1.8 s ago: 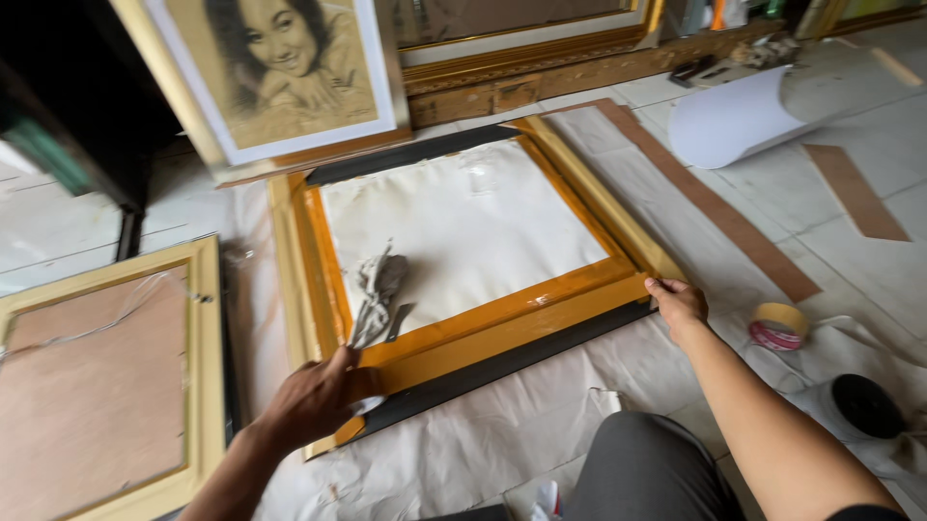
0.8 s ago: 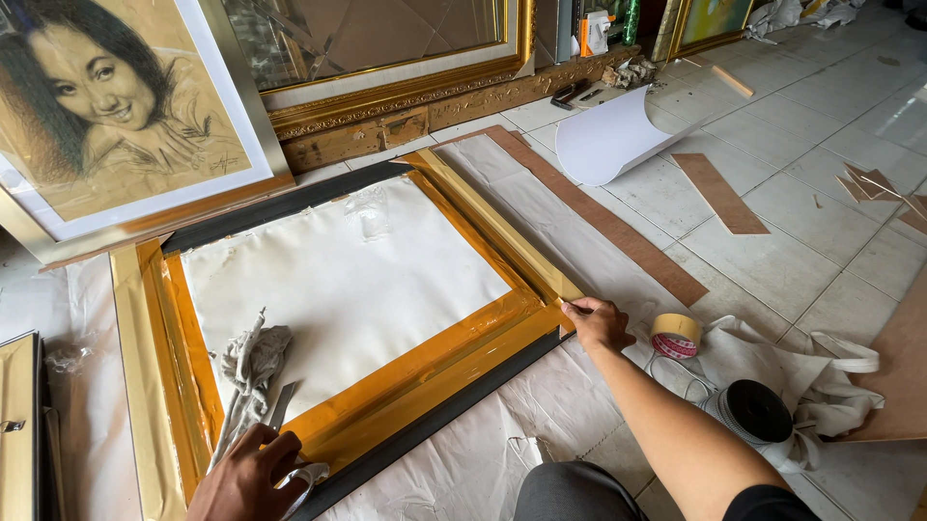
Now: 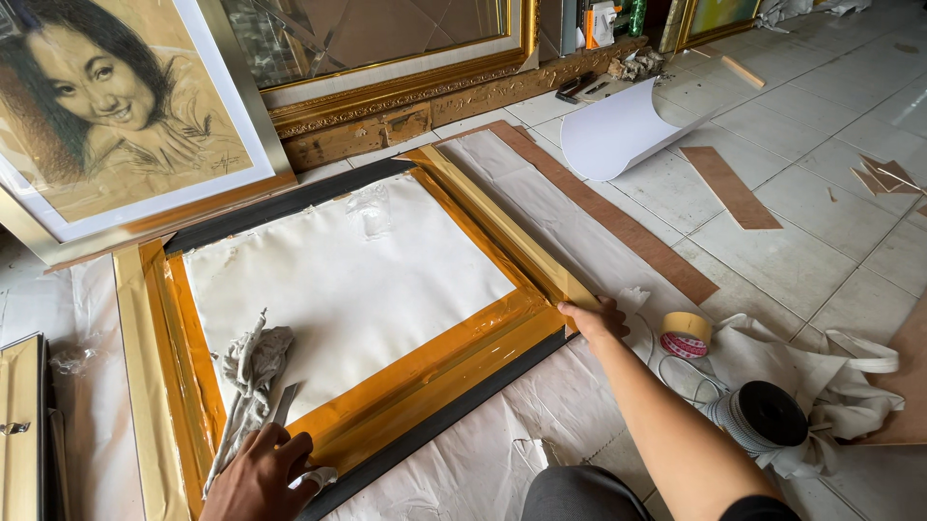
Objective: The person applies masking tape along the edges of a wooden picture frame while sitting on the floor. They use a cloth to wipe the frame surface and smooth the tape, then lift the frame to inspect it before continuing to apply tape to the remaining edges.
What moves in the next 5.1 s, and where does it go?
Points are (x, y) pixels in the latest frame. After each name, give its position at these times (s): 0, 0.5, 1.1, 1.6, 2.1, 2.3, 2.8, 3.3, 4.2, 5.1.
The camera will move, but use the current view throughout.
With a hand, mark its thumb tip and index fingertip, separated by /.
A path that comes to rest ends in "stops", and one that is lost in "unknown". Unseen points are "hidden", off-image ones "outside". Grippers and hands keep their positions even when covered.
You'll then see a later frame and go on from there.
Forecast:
grey-white wiping cloth: (255, 370) (255, 370) (255, 370) (255, 370) (255, 370) (255, 370) (255, 370) (255, 370) (240, 378) (229, 492)
left hand: (323, 475)/(303, 466) (322, 478)/(307, 466) (325, 480)/(313, 466) (316, 473)/(297, 462) (332, 472)/(321, 447) (332, 471)/(318, 453) (227, 515)/(242, 459) outside outside outside
right hand: (558, 302)/(599, 303) (558, 295)/(598, 303) (563, 295)/(595, 300) (519, 345)/(535, 310) (468, 425)/(454, 368) (525, 341)/(547, 306) (408, 431)/(428, 378) (413, 429)/(433, 377) (245, 406)/(254, 341) outside

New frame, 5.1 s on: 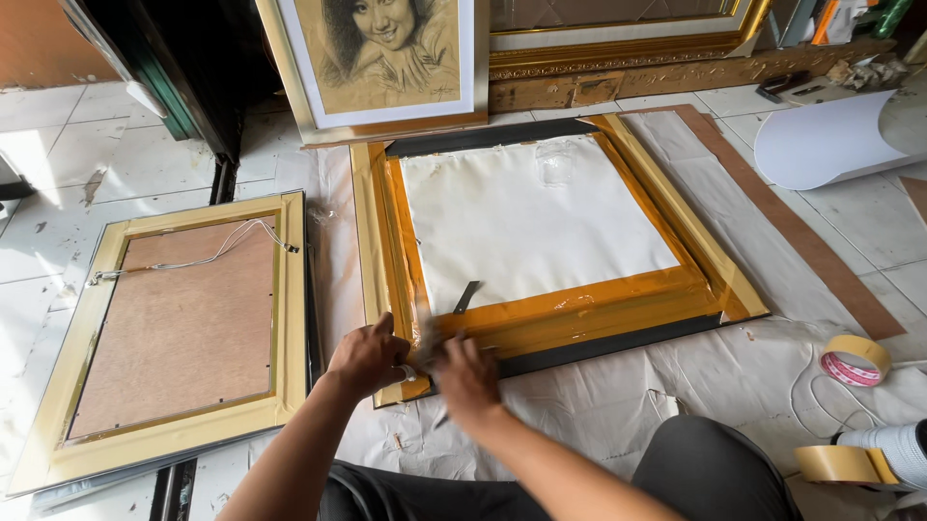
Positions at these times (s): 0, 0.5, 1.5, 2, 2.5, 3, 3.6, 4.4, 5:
grey-white wiping cloth: (427, 336) (576, 306) (605, 300) (714, 277) (575, 310) (411, 340) (405, 338) (452, 327) (491, 330)
metal cutter blade: (468, 297) (468, 297) (468, 297) (468, 297) (468, 297) (468, 297) (468, 297) (468, 297) (443, 319)
left hand: (399, 372)/(401, 368) (397, 372)/(394, 369) (584, 380)/(585, 325) (585, 397)/(590, 324) (563, 403)/(571, 360) (366, 385)/(372, 333) (342, 386)/(358, 333) (339, 382)/(341, 343) (341, 375)/(341, 337)
right hand: (440, 374)/(436, 362) (608, 335)/(593, 313) (635, 356)/(601, 312) (713, 323)/(717, 301) (566, 375)/(566, 331) (433, 384)/(411, 360) (427, 395)/(402, 381) (465, 385)/(444, 363) (450, 318)/(442, 310)

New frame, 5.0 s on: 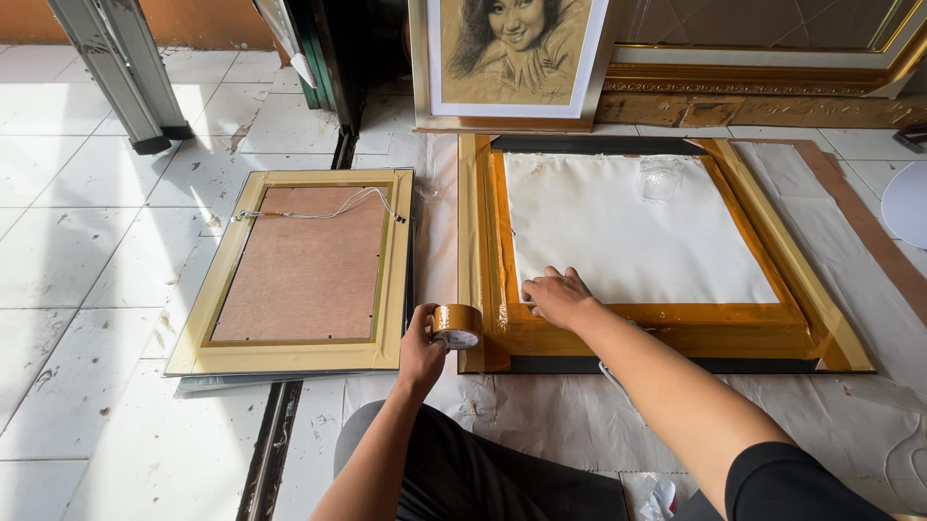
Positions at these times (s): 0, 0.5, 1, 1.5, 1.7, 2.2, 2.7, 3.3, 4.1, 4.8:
brown packing tape roll: (458, 326) (457, 324) (458, 323) (458, 321) (457, 321) (421, 310) (440, 323) (473, 339) (559, 282) (569, 290)
grey-white wiping cloth: (582, 327) (616, 336) (616, 336) (616, 336) (616, 336) (616, 336) (591, 266) (580, 248) stops
metal cutter blade: (523, 311) (504, 324) (492, 335) (495, 346) (497, 351) (540, 325) hidden hidden hidden hidden
left hand: (436, 339)/(440, 306) (444, 337)/(444, 305) (449, 340)/(449, 303) (446, 338)/(448, 302) (445, 338)/(447, 303) (415, 331)/(404, 303) (439, 341)/(425, 322) (465, 356)/(462, 327) (501, 385)/(499, 325) (734, 434)/(727, 387)
right hand: (536, 309)/(529, 300) (516, 323)/(515, 323) (504, 357)/(505, 344) (503, 360)/(504, 349) (506, 364)/(505, 351) (551, 342)/(552, 332) (566, 282)/(566, 277) (504, 309)/(495, 316) (580, 272)/(587, 286) (835, 424)/(841, 417)

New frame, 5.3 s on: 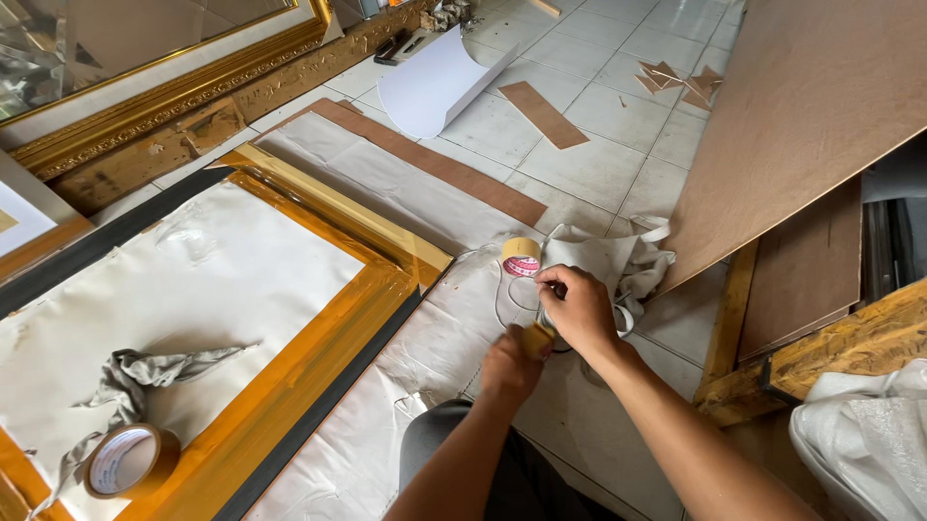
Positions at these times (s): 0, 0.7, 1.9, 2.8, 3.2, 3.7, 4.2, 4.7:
beige masking tape roll: (536, 339) outside (212, 519) outside outside outside outside outside
left hand: (532, 358)/(518, 339) outside outside outside outside outside outside outside
right hand: (540, 289)/(536, 282) outside/(107, 517) (191, 504)/(196, 489) (187, 515)/(202, 489) (259, 405)/(273, 382) (409, 295)/(415, 279) (426, 275)/(432, 256) (425, 273)/(434, 254)

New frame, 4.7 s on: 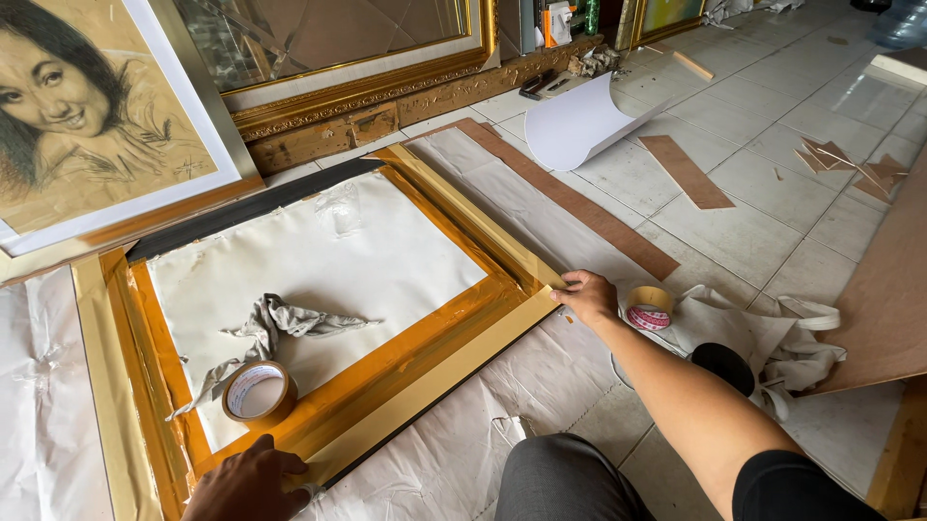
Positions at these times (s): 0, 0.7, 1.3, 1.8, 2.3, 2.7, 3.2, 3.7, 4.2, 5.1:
beige masking tape roll: (295, 492) (298, 493) (303, 489) outside outside outside outside outside outside hidden
left hand: (311, 491)/(308, 471) (311, 495)/(309, 472) (313, 493)/(314, 469) outside/(238, 503) outside outside outside outside outside outside
right hand: (550, 295)/(560, 279) (549, 298)/(561, 276) (554, 294)/(579, 279) (497, 340)/(482, 307) (345, 472)/(317, 445) outside/(292, 487) outside/(294, 492) outside outside/(270, 507) outside

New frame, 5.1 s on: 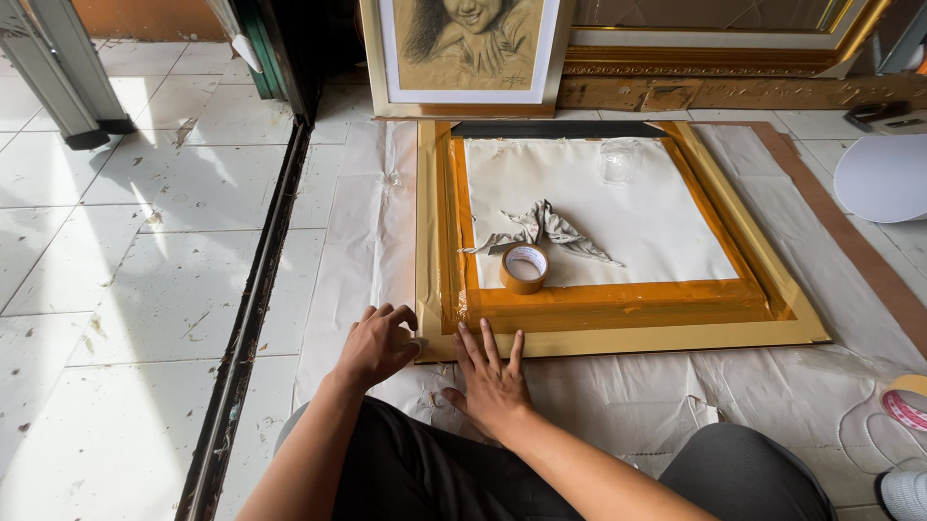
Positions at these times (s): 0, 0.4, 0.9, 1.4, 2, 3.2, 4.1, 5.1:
grey-white wiping cloth: (543, 229) (543, 229) (543, 229) (543, 229) (543, 229) (543, 229) (533, 229) (554, 357)
metal cutter blade: hidden hidden hidden hidden hidden (515, 337) (449, 294) (449, 294)
beige masking tape roll: hidden hidden (366, 346) (366, 344) (368, 346) (411, 332) (364, 311) (364, 311)
left hand: (419, 346)/(412, 330) (418, 336)/(407, 316) (432, 313)/(432, 295) (424, 345)/(434, 334) (424, 345)/(431, 342) (418, 328)/(411, 337) (419, 316)/(389, 278) (422, 344)/(426, 324)
right hand: (437, 390)/(454, 332) (517, 339)/(536, 321) (511, 250)/(497, 253) (473, 253)/(481, 255) (446, 339)/(455, 345) (515, 346)/(522, 351) (539, 240)/(538, 222) (485, 358)/(483, 343)

